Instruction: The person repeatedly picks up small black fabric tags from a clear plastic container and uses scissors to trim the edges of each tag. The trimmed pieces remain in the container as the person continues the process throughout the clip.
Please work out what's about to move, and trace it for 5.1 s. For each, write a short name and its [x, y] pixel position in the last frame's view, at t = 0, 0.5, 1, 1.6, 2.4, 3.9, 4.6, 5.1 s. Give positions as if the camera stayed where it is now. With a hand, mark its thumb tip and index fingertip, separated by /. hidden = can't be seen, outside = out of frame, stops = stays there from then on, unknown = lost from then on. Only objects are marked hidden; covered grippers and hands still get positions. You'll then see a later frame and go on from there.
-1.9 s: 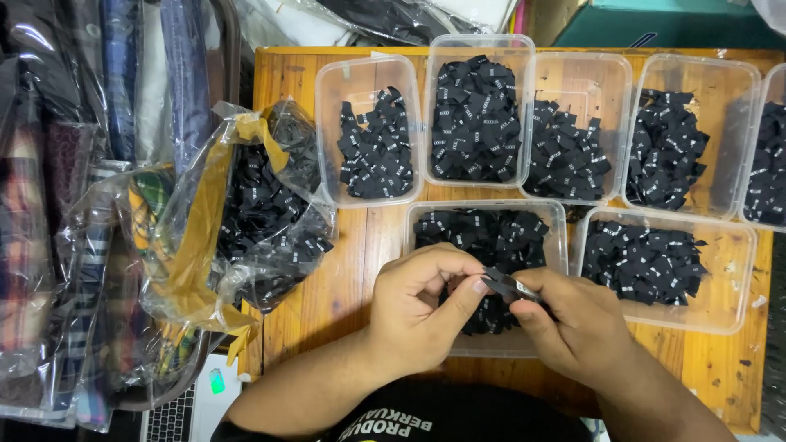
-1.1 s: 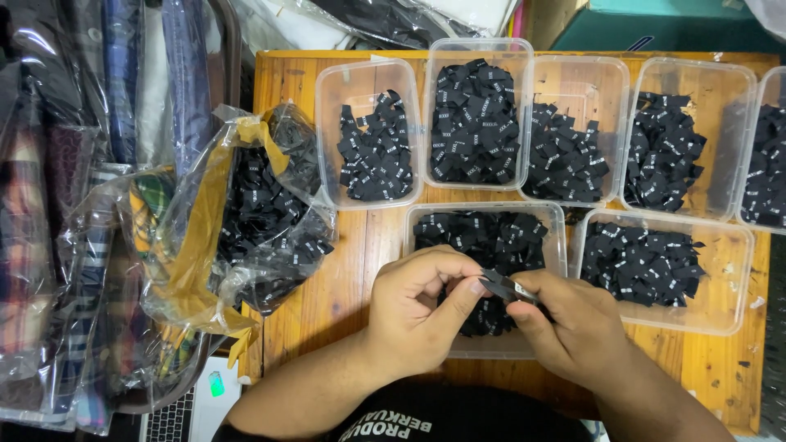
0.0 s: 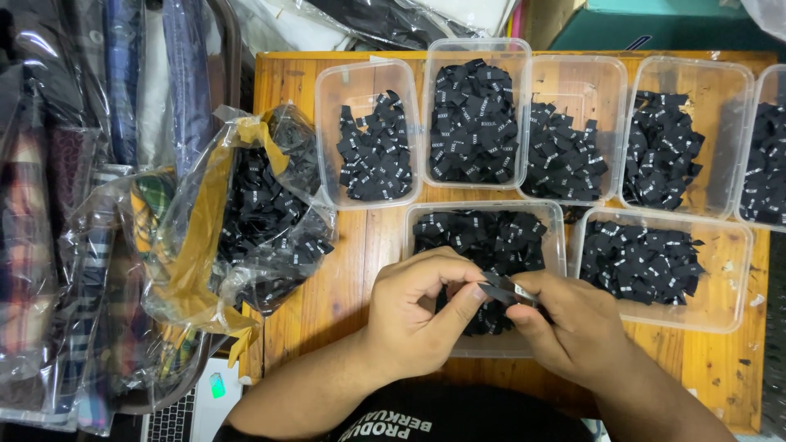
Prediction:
small black thread snips: [515, 291] [515, 292] [554, 277] [560, 282] [550, 284] [532, 278] [507, 292] [504, 292]
small black fabric tag: [484, 285] [486, 285] [512, 295] [515, 301] [506, 283] [488, 271] [482, 276] [480, 280]
left hand: [483, 283]/[487, 284] [483, 285]/[488, 285] [491, 296]/[504, 291] [502, 305]/[510, 303] [499, 291]/[502, 284] [479, 277]/[484, 270] [476, 281]/[482, 273] [477, 287]/[483, 279]
right hand: [514, 314]/[508, 295] [517, 313]/[505, 291] [570, 289]/[522, 289] [531, 296]/[522, 287] [517, 291]/[515, 277] [545, 306]/[515, 288] [505, 314]/[491, 295] [503, 314]/[494, 296]

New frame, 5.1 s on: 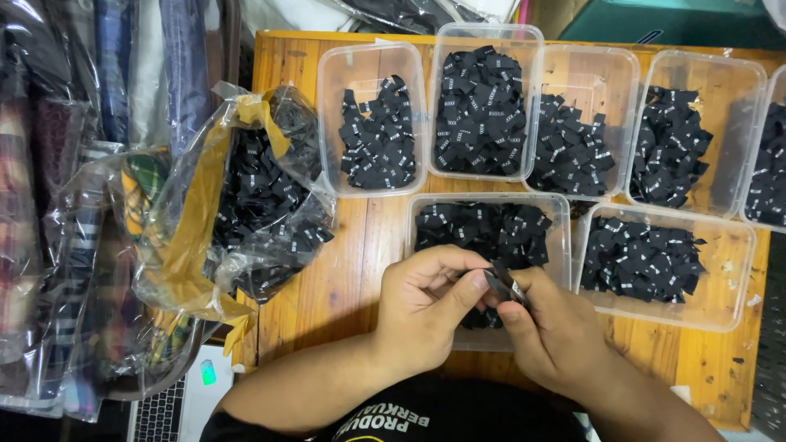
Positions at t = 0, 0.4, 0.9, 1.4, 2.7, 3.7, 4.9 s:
small black thread snips: [510, 286] [510, 288] [509, 289] [510, 294] [536, 269] [564, 258] [565, 274]
small black fabric tag: [489, 273] [491, 276] [490, 279] [489, 282] [480, 251] [484, 257] [507, 281]
left hand: [485, 279]/[491, 271] [486, 283]/[492, 275] [484, 286]/[491, 277] [484, 284]/[494, 279] [463, 258]/[487, 239] [462, 260]/[494, 247] [495, 289]/[509, 280]
right hand: [509, 308]/[498, 289] [510, 310]/[497, 296] [508, 311]/[499, 300] [507, 311]/[497, 301] [540, 288]/[527, 308] [567, 278]/[534, 270] [522, 282]/[523, 276]

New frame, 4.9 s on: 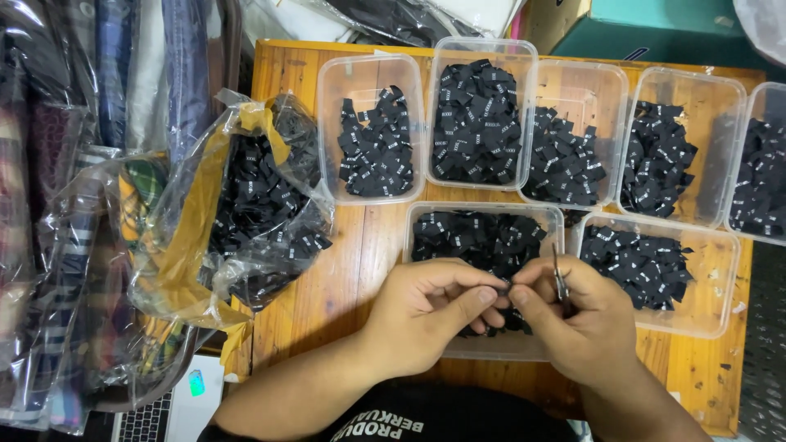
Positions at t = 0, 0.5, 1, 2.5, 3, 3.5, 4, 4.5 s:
small black thread snips: [560, 281] [552, 282] [550, 287] [561, 295] [559, 291] [551, 298] [531, 304] [556, 265]
small black fabric tag: [504, 289] [502, 287] [498, 291] [507, 302] [506, 304] [496, 306] [490, 308] [501, 289]
left hand: [492, 296]/[506, 287] [495, 293]/[492, 269] [490, 290]/[489, 290] [496, 303]/[499, 303] [498, 306]/[500, 300] [484, 314]/[485, 309] [483, 313]/[480, 310] [498, 312]/[489, 278]
right hand: [518, 289]/[519, 284] [511, 296]/[507, 287] [514, 298]/[505, 290] [512, 314]/[513, 299] [514, 308]/[516, 305] [508, 310]/[507, 297] [496, 315]/[502, 304] [514, 291]/[515, 297]

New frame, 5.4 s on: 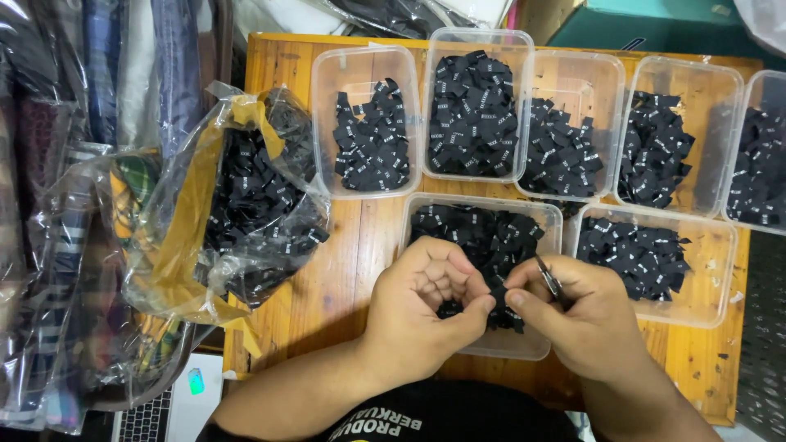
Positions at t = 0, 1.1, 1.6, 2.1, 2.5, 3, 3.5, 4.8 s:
small black thread snips: [550, 281] [502, 282] [496, 287] [494, 290] [492, 292] [493, 278] [561, 253] [645, 243]
small black fabric tag: [497, 295] [479, 276] [480, 278] [479, 282] [476, 283] [477, 266] [478, 264] hidden
left hand: [492, 301]/[472, 275] [472, 281]/[474, 278] [474, 285]/[476, 281] [473, 289]/[475, 285] [469, 290]/[469, 289] [470, 273]/[474, 268] [472, 276]/[475, 252] [475, 251]/[477, 270]
right hand: [510, 292]/[510, 296] [509, 301]/[496, 312] [502, 306]/[478, 302] [499, 308]/[481, 309] [496, 308]/[486, 315] [502, 289]/[497, 306] [575, 268]/[527, 275] [603, 242]/[602, 239]

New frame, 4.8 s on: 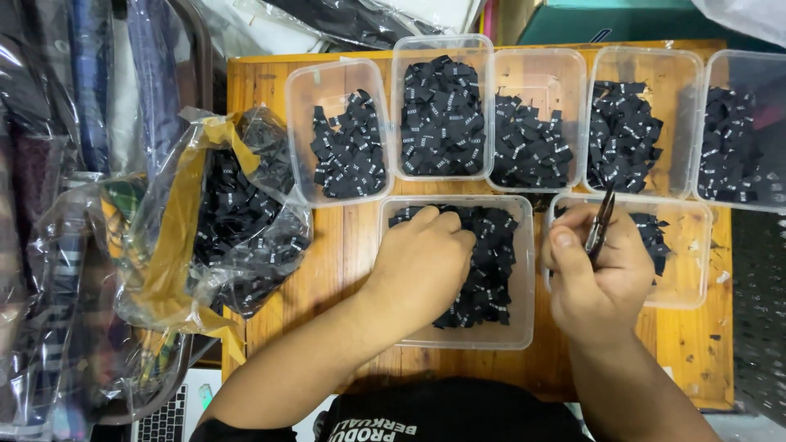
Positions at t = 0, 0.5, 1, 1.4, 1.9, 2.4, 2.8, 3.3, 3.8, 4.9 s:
small black thread snips: [599, 227] [595, 219] [590, 221] [597, 213] [586, 219] [587, 228] [584, 227] [576, 235] [570, 244] [547, 229]
small black fabric tag: hidden [460, 217] [433, 150] hidden hidden hidden hidden hidden hidden hidden
left hand: [449, 247]/[452, 266] [461, 223]/[457, 234] [424, 154]/[407, 189] [453, 217]/[464, 216] [437, 262]/[462, 262] [447, 257]/[459, 262] [489, 247]/[507, 242] [491, 245]/[511, 236] [489, 252]/[509, 237] [373, 164]/[404, 166]
right hand: [561, 229]/[560, 226] [557, 224]/[553, 222] [551, 223]/[545, 222] [563, 215]/[559, 213] [552, 214]/[557, 211] [555, 222]/[556, 216] [550, 228]/[548, 225] [546, 243]/[536, 233] [541, 246]/[528, 239] [553, 241]/[524, 225]

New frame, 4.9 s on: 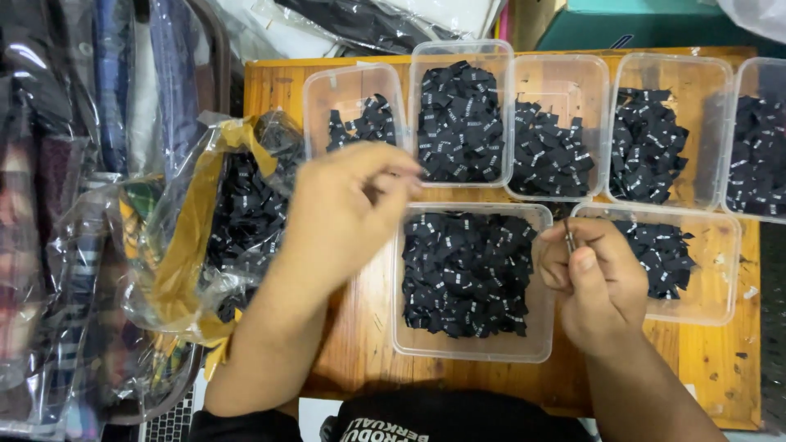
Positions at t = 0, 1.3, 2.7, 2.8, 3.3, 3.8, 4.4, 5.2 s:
small black thread snips: [571, 241] [597, 248] [542, 257] [539, 259] [534, 263] [536, 266] [535, 267] [540, 263]
small black fabric tag: hidden hidden [513, 239] [512, 237] [514, 249] [515, 251] stops
left hand: [393, 171]/[425, 174] [480, 283]/[489, 290] [505, 241]/[511, 240] [505, 239]/[506, 239] [509, 250]/[513, 261] [508, 252]/[511, 259] [509, 254]/[513, 264] [510, 256]/[517, 266]
right hand: [579, 254]/[547, 235] [610, 268]/[599, 236] [552, 275]/[519, 267] [548, 278]/[520, 270] [543, 282]/[520, 270] [542, 283]/[520, 273] [541, 285]/[526, 285] [555, 284]/[532, 292]

